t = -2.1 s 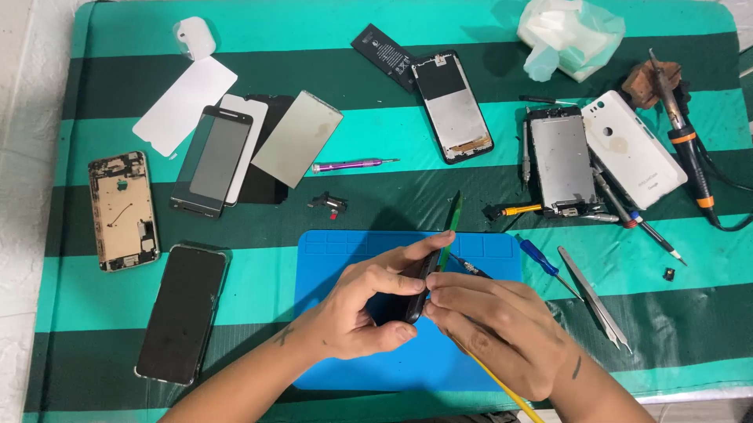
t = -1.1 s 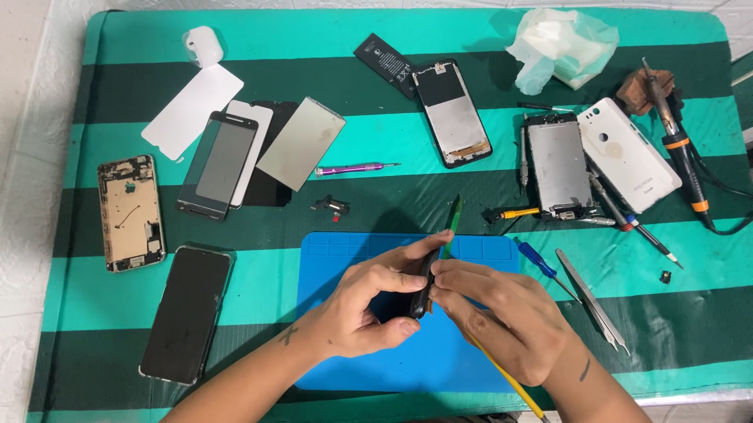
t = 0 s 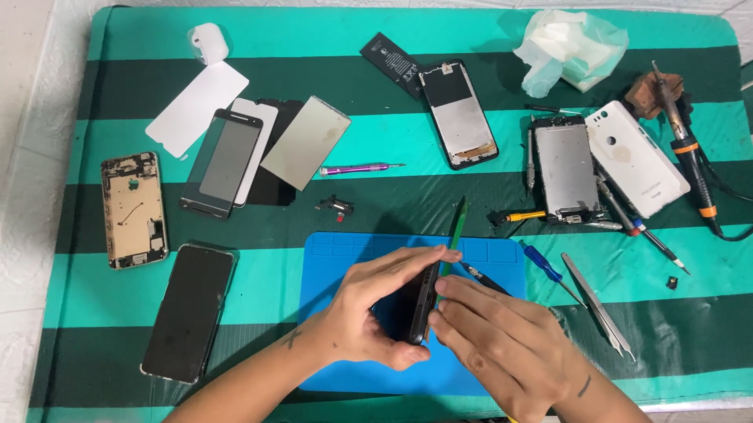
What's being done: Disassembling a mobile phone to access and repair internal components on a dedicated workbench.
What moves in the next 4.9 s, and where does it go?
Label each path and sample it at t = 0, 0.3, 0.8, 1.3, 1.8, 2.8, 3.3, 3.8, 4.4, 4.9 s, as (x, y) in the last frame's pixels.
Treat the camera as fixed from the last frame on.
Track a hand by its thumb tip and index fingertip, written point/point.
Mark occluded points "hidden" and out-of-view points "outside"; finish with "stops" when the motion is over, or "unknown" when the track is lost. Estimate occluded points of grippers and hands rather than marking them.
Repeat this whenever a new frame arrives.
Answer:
yellow-handled craft knife: (511, 418) (511, 408) (503, 376) (515, 411) (506, 419) (508, 354) (512, 357) (504, 371) (499, 363) (516, 346)
left hand: (428, 357)/(442, 249) (426, 354)/(443, 244) (423, 354)/(440, 242) (424, 350)/(449, 249) (423, 345)/(446, 246) (403, 330)/(445, 253) (406, 336)/(447, 258) (417, 332)/(448, 252) (421, 331)/(449, 249) (414, 342)/(448, 250)
right hand: (440, 343)/(434, 319) (452, 336)/(438, 304) (444, 319)/(438, 295) (456, 339)/(439, 305) (446, 322)/(441, 298) (434, 313)/(436, 296) (435, 316)/(436, 300) (441, 311)/(444, 289) (446, 302)/(450, 279) (451, 303)/(447, 287)

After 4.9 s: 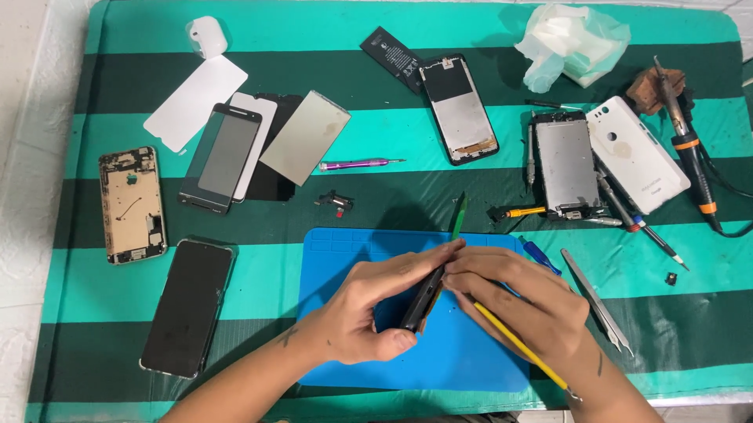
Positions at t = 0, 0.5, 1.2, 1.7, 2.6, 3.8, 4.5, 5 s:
black phone screen and frame assembly: (421, 300) (422, 303) (426, 296) (423, 294) (401, 288) (381, 261) (398, 253) (375, 258)
yellow-handled craft knife: (515, 341) (517, 340) (511, 346) (508, 338) (544, 326) (537, 242) (548, 233) (492, 216)
left hand: (414, 337)/(448, 246) (417, 339)/(446, 252) (420, 325)/(453, 252) (415, 321)/(449, 254) (385, 311)/(429, 243) (402, 265)/(400, 252) (412, 261)/(433, 237) (336, 207)/(397, 211)
right hand: (451, 299)/(446, 283) (450, 307)/(441, 286) (460, 294)/(452, 269) (462, 286)/(452, 264) (462, 278)/(460, 267) (462, 236)/(446, 237) (475, 245)/(461, 235) (509, 236)/(511, 222)

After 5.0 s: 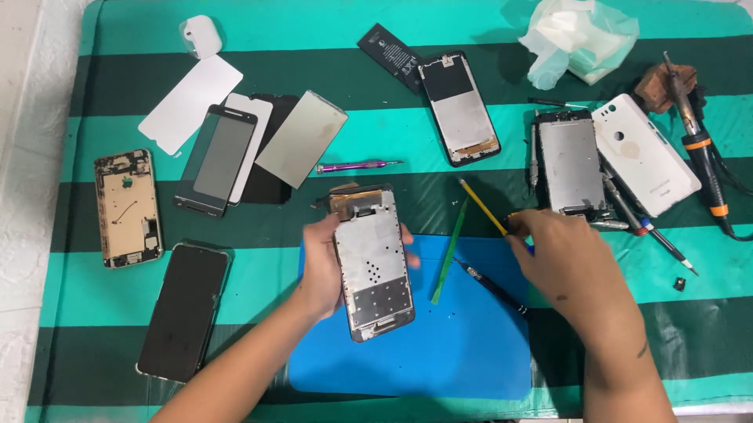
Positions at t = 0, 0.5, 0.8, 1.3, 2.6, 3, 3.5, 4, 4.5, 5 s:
black phone screen and frame assembly: (373, 263) (367, 275) (376, 301) (422, 211) (366, 300) (364, 294) (358, 281) (358, 281) (363, 270) (365, 271)
yellow-handled craft knife: (494, 220) (485, 203) stops
green plastic pry tool: (449, 251) (429, 264) (469, 281) (549, 264) (458, 288) (452, 276) (453, 261) (449, 261) (447, 255) (440, 251)
left hand: (333, 211)/(396, 215) (383, 237)/(408, 218) (409, 262)/(423, 263) (339, 254)/(408, 230) (418, 303)/(425, 282) (415, 288)/(419, 267) (406, 285)/(410, 261) (408, 285)/(420, 266) (407, 278)/(417, 249) (409, 273)/(413, 248)
right hand: (513, 239)/(515, 224) (451, 254)/(442, 246) (441, 289)/(443, 250) (487, 239)/(480, 232) (447, 301)/(447, 275) (444, 291)/(444, 264) (454, 285)/(438, 252) (450, 286)/(433, 254) (450, 280)/(433, 246) (444, 277)/(433, 248)

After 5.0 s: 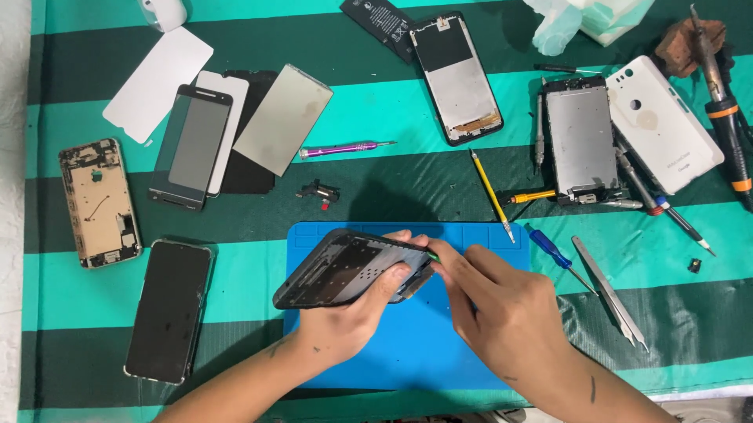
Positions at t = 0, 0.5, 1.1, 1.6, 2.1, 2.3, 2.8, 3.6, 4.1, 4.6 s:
black phone screen and frame assembly: (354, 270) (357, 278) (361, 266) (359, 263) (364, 257) (370, 258) (373, 253) (384, 251) stops
green plastic pry tool: (433, 256) (428, 251) (430, 249) (426, 245) (426, 242) (428, 244) hidden hidden (432, 241) (429, 241)
left hand: (402, 271)/(406, 243) (403, 274)/(411, 250) (406, 265)/(413, 239) (402, 261)/(407, 234) (404, 257)/(408, 230) (408, 261)/(412, 233) (407, 258)/(407, 226) (412, 258)/(401, 283) (413, 258)/(397, 286) (415, 258)/(386, 286)
right hand: (441, 272)/(429, 242) (433, 269)/(428, 238) (436, 268)/(426, 237) (428, 266)/(426, 236) (430, 260)/(429, 233) (434, 264)/(433, 236) (431, 258)/(429, 233) (469, 261)/(442, 229) (441, 259)/(439, 228) (443, 255)/(433, 234)

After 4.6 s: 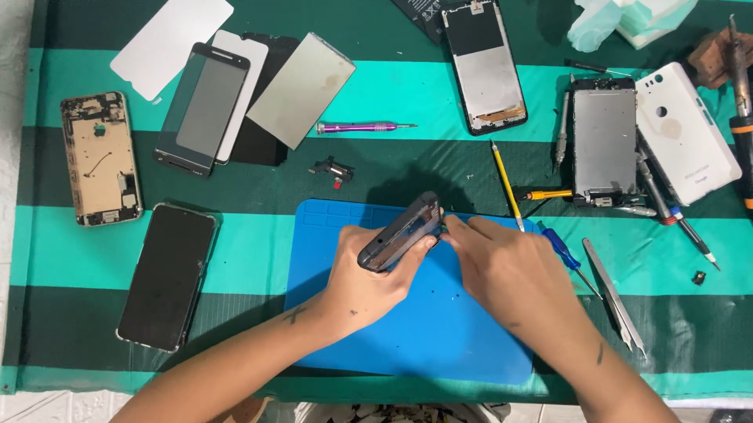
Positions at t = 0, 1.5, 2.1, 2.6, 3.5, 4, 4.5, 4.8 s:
black phone screen and frame assembly: (401, 234) (364, 277) (366, 315) (366, 299) (368, 295) (368, 291) (370, 285) (376, 282)
green plastic pry tool: (444, 229) (450, 249) (461, 293) (456, 283) (452, 265) (453, 259) stops
left hand: (431, 245)/(399, 270) (424, 260)/(437, 234) (438, 313)/(436, 282) (425, 286)/(436, 267) (434, 278)/(439, 252) (431, 271)/(441, 240) stops
right hand: (457, 245)/(448, 223) (447, 262)/(450, 229) (455, 299)/(464, 259) (464, 294)/(456, 258) (455, 283)/(453, 246) (454, 278)/(452, 240) (454, 275)/(452, 240) (450, 272)/(450, 239)

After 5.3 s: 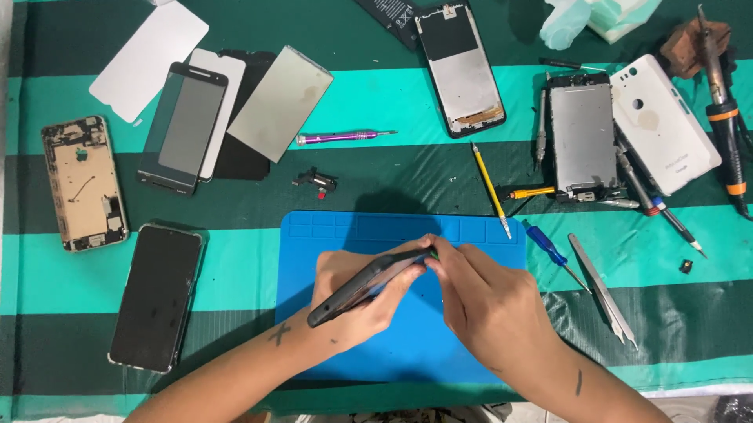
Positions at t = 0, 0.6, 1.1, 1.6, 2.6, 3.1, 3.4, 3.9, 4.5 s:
black phone screen and frame assembly: (367, 284) (374, 304) (372, 309) (372, 317) (382, 321) (385, 308) (391, 303) (394, 297) (391, 288)
green plastic pry tool: (433, 254) (436, 260) (436, 269) (435, 273) (431, 269) (429, 256) (430, 248) stops
left hand: (417, 272)/(422, 244) (405, 275)/(421, 244) (407, 289)/(422, 257) (421, 287)/(422, 251) (411, 288)/(425, 254) (405, 275)/(416, 244) (410, 277)/(414, 244) (410, 280)/(414, 239) (412, 274)/(418, 238)

